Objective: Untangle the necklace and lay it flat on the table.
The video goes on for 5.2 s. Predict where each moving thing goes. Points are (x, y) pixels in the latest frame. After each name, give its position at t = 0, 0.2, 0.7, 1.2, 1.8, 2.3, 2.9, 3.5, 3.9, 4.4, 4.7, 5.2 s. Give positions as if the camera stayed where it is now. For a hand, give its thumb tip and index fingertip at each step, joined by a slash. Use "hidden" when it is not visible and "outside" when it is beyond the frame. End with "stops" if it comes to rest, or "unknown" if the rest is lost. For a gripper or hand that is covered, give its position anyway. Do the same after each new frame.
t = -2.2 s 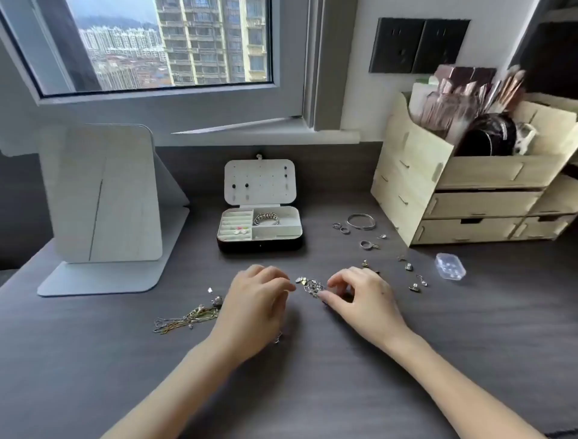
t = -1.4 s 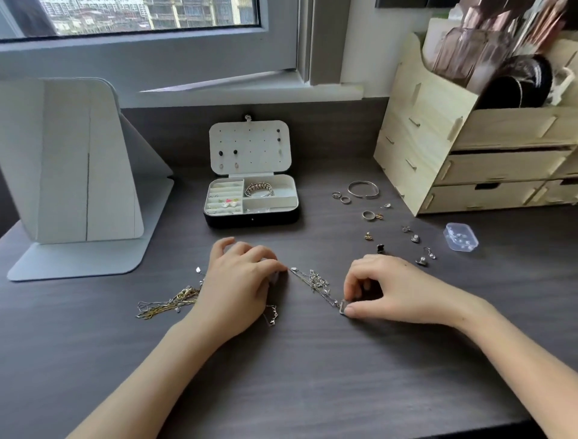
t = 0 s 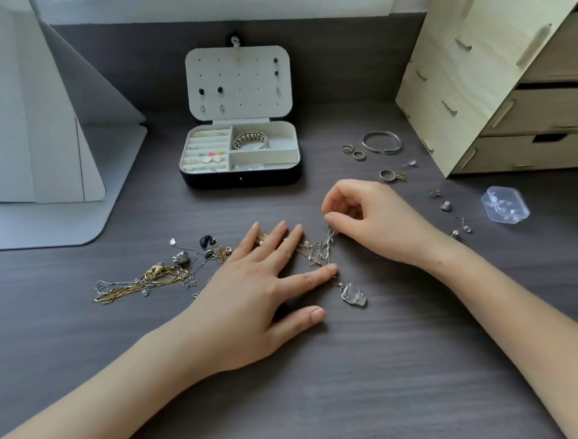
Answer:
tangled silver and gold pendant necklaces: (318, 254) (314, 252) (321, 259) (326, 260) (328, 253) (312, 266) (312, 270) (306, 265) (305, 269) (310, 273) (301, 276) (291, 253)
left hand: (323, 300)/(331, 263) (319, 306)/(328, 269) (318, 334)/(329, 296) (314, 326)/(319, 289) (322, 244)/(315, 240) (290, 204)/(279, 202) (263, 262)/(317, 275) (250, 275)/(308, 287) (284, 281)/(282, 277) (309, 269)/(302, 267) (296, 260)/(297, 264) (275, 228)/(278, 240)
right hand: (325, 214)/(323, 215) (341, 205)/(331, 202) (359, 182)/(348, 176) (383, 166)/(374, 152) (338, 206)/(329, 201) (321, 312)/(339, 277) (310, 246)/(312, 242) (337, 221)/(343, 225) (337, 232)/(343, 233) (315, 256)/(311, 249) (301, 259)/(302, 261) (304, 247)/(303, 250)

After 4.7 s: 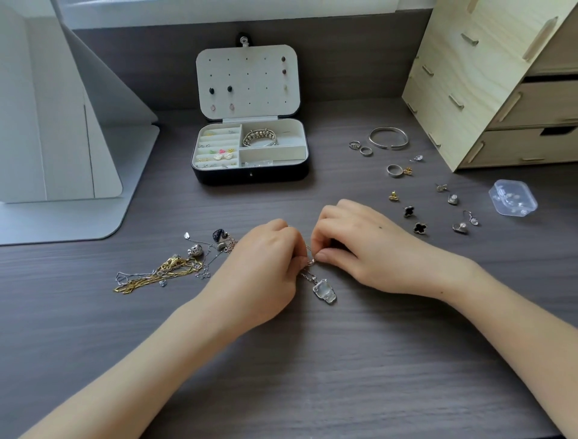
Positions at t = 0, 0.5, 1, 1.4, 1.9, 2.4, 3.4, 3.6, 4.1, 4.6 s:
tangled silver and gold pendant necklaces: (311, 268) (301, 245) (300, 239) (313, 250) (315, 255) (320, 254) (319, 228) (316, 223) (315, 238) (321, 251)
left hand: (305, 252)/(307, 256) (285, 221)/(289, 232) (297, 219)/(300, 220) (311, 227)/(317, 220) (309, 232)/(312, 227) (319, 246)/(310, 245) (310, 248)/(296, 257) (301, 248)/(288, 256) (306, 243)/(294, 250) (305, 227)/(302, 245)
right hand: (310, 251)/(312, 253) (314, 239)/(313, 242) (311, 259)/(296, 223) (305, 242)/(304, 265) (302, 253)/(305, 266) (310, 243)/(309, 252) (376, 175)/(381, 203) (362, 189)/(359, 201) (341, 225)/(338, 232) (342, 265)/(344, 260)

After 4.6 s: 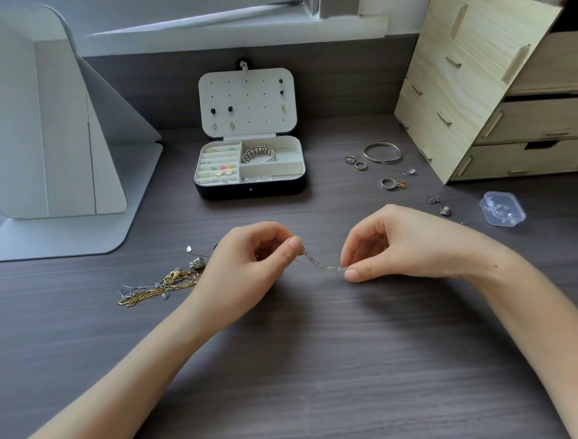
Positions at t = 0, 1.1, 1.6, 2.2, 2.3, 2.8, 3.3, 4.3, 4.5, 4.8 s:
tangled silver and gold pendant necklaces: (318, 262) (314, 263) (307, 265) (300, 265) (300, 265) (306, 260) (326, 245) (342, 281) (348, 294) (362, 309)
left hand: (302, 239)/(300, 257) (310, 273)/(310, 261) (293, 268)/(303, 255) (294, 263)/(299, 245) (294, 263)/(299, 245) (287, 268)/(296, 261) (288, 229)/(293, 232) (304, 315)/(352, 302) (306, 321)/(357, 303) (319, 341)/(382, 323)
right hand: (339, 276)/(341, 271) (322, 246)/(322, 260) (315, 243)/(318, 255) (294, 268)/(285, 274) (294, 271)/(290, 277) (302, 252)/(322, 271) (341, 273)/(360, 286) (405, 321)/(373, 285) (395, 320)/(391, 322) (387, 342)/(398, 346)

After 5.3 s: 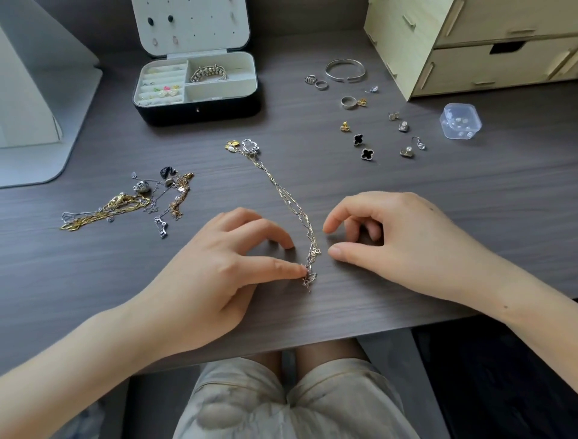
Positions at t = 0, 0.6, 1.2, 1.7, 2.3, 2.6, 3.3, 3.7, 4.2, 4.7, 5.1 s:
tangled silver and gold pendant necklaces: (294, 208) (286, 202) (296, 205) (294, 206) (288, 198) (279, 192) (297, 202) (304, 205) (286, 191) (270, 186) (262, 190)
left hand: (252, 261)/(305, 268) (252, 269)/(288, 282) (290, 254)/(309, 243) (269, 217)/(281, 216) (238, 197)/(277, 196) (237, 199)/(272, 199) (257, 221)/(307, 212) (264, 229)/(316, 223) (242, 228)/(300, 236) (212, 230)/(241, 247) (188, 236)/(209, 252)
right hand: (325, 250)/(323, 237) (306, 219)/(312, 229) (334, 204)/(341, 211) (329, 212)/(329, 218) (292, 204)/(299, 192) (297, 276)/(287, 248) (316, 167)/(327, 174) (351, 166)/(355, 172) (374, 166)/(361, 162) (381, 172)/(379, 181) (378, 197)/(366, 208)

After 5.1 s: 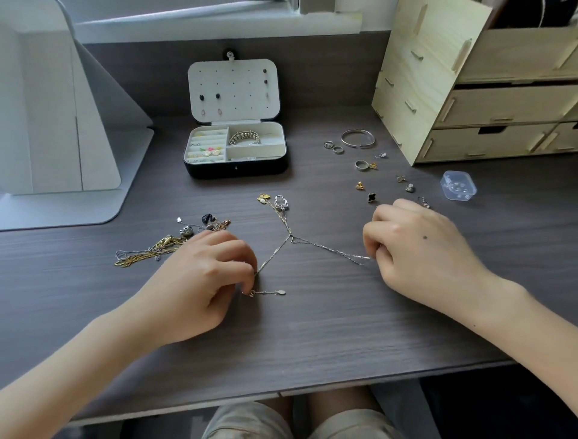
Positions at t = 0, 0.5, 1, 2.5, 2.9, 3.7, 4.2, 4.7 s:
tangled silver and gold pendant necklaces: (293, 238) (286, 240) (285, 233) (285, 228) (293, 229) (302, 215) (297, 216) (312, 216)
left hand: (225, 276)/(244, 291) (282, 233)/(281, 223) (286, 238)/(282, 200) (282, 192)/(286, 193) (310, 185)/(316, 191) (286, 215)/(294, 201) (299, 177)/(294, 174) (335, 184)/(339, 183)
right hand: (392, 249)/(382, 257) (291, 238)/(304, 234) (279, 195)/(285, 185) (311, 173)/(299, 171) (320, 173)/(325, 182) (299, 223)/(317, 223) (304, 233)/(314, 235) (326, 217)/(334, 222)

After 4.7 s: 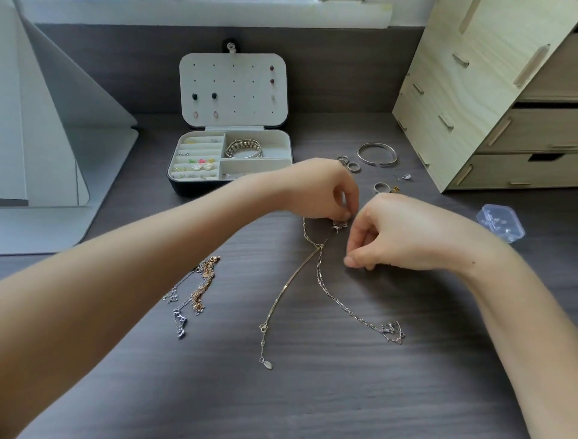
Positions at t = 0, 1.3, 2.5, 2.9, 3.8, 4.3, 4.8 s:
tangled silver and gold pendant necklaces: (321, 250) (296, 284) (294, 278) (294, 284) (307, 276) (320, 268) (328, 260)
left hand: (351, 213)/(355, 211) (297, 312)/(298, 233) (228, 266)/(277, 272) (226, 268)/(293, 277) (240, 271)/(300, 282) (257, 269)/(316, 282) (261, 259)/(320, 272)
right hand: (339, 258)/(348, 265) (303, 264)/(315, 251) (288, 259)/(296, 266) (289, 264)/(291, 274) (321, 244)/(326, 258) (330, 232)/(329, 245) (338, 227)/(336, 233)

